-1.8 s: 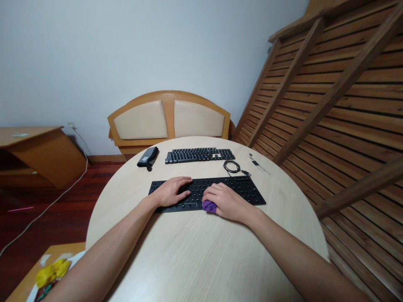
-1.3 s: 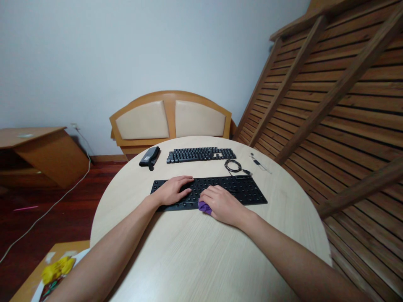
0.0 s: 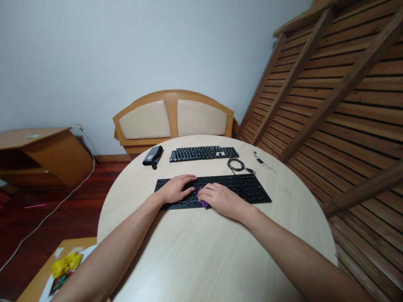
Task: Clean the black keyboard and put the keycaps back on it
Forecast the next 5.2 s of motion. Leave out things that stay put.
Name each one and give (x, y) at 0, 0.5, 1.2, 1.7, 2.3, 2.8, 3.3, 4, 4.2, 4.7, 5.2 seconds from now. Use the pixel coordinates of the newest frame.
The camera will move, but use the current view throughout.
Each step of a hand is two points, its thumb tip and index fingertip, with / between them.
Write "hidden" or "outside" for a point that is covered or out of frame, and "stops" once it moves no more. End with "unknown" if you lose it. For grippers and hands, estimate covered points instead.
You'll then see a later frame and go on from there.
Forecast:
purple cleaning putty: (203, 200) (211, 191) (202, 210) (199, 219) (202, 219) (227, 177) (270, 156) (268, 158) (265, 157) (271, 158) (271, 158)
left hand: (194, 188)/(198, 180) (189, 184)/(198, 180) (186, 183)/(189, 179) (186, 183)/(188, 179) (186, 183)/(188, 179) (186, 184)/(188, 181) (185, 184)/(188, 180) (185, 185)/(189, 181) (185, 185)/(188, 181) (188, 185)/(191, 181) (192, 182)/(191, 177)
right hand: (204, 202)/(201, 204) (214, 192)/(205, 189) (200, 210)/(197, 207) (198, 216)/(193, 214) (199, 220)/(198, 217) (226, 177)/(219, 173) (269, 152)/(268, 153) (270, 156)/(267, 152) (264, 152)/(261, 150) (234, 170)/(234, 171) (234, 173)/(234, 168)

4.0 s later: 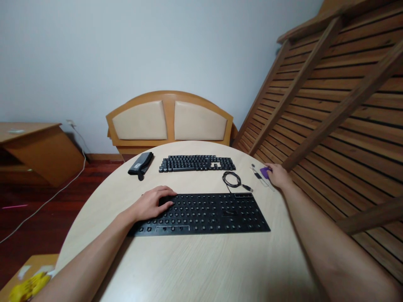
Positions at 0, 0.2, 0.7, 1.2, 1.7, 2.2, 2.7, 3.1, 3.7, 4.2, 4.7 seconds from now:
small black keycap: hidden hidden hidden hidden (160, 170) (163, 169) (158, 174) (152, 180) (151, 201) (148, 212) (148, 213)
left hand: (172, 202)/(177, 197) (172, 202)/(177, 196) (175, 202)/(179, 197) (180, 198)/(180, 192) (156, 176)/(158, 170) (158, 178)/(163, 169) (155, 179)/(159, 170) (151, 181)/(154, 178) (152, 204)/(154, 199) (147, 215)/(149, 210) (145, 217)/(148, 212)
right hand: (268, 170)/(265, 165) (262, 166)/(259, 163) (228, 186)/(229, 185) (228, 189)/(229, 182) (226, 192)/(228, 188) (226, 192)/(227, 189) (227, 192)/(228, 189) (228, 192)/(226, 189) (213, 238)/(204, 200) (214, 229)/(206, 197) (214, 228)/(207, 197)

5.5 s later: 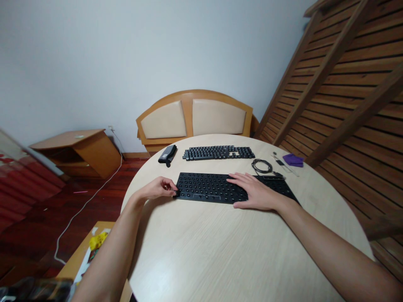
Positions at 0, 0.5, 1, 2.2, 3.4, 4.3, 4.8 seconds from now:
small black keycap: (187, 159) (187, 159) (187, 159) (187, 159) (184, 161) (183, 182) (184, 189)
left hand: (176, 196)/(176, 193) (177, 195)/(175, 194) (176, 195)/(175, 194) (180, 178)/(177, 185) (183, 165)/(184, 163) (185, 184)/(185, 182) (183, 191)/(185, 190)

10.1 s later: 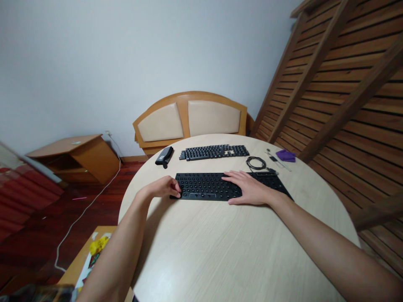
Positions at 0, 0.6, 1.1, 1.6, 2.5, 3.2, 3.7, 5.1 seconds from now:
small black keycap: hidden (189, 160) (188, 160) (183, 163) (187, 189) (186, 192) stops
left hand: (180, 197)/(179, 195) (187, 172)/(184, 176) (189, 164)/(188, 156) (183, 166)/(183, 164) (186, 190)/(187, 189) (185, 195)/(187, 193) stops

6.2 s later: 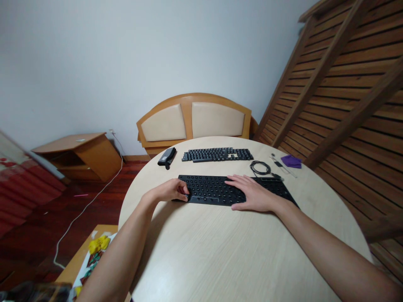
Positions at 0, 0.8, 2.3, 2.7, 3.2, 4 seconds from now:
black spacebar keycap: (203, 160) (203, 160) (203, 165) (206, 168) (214, 192) (210, 196)
left hand: (188, 201)/(186, 198) (188, 201)/(186, 198) (198, 169)/(200, 166) (200, 171)/(202, 170) (206, 191)/(211, 188) (200, 197)/(205, 195)
right hand: (232, 209)/(225, 182) (232, 209)/(225, 182) (232, 210)/(224, 183) (232, 211)/(224, 183) (226, 195)/(220, 186) (220, 199)/(217, 196)

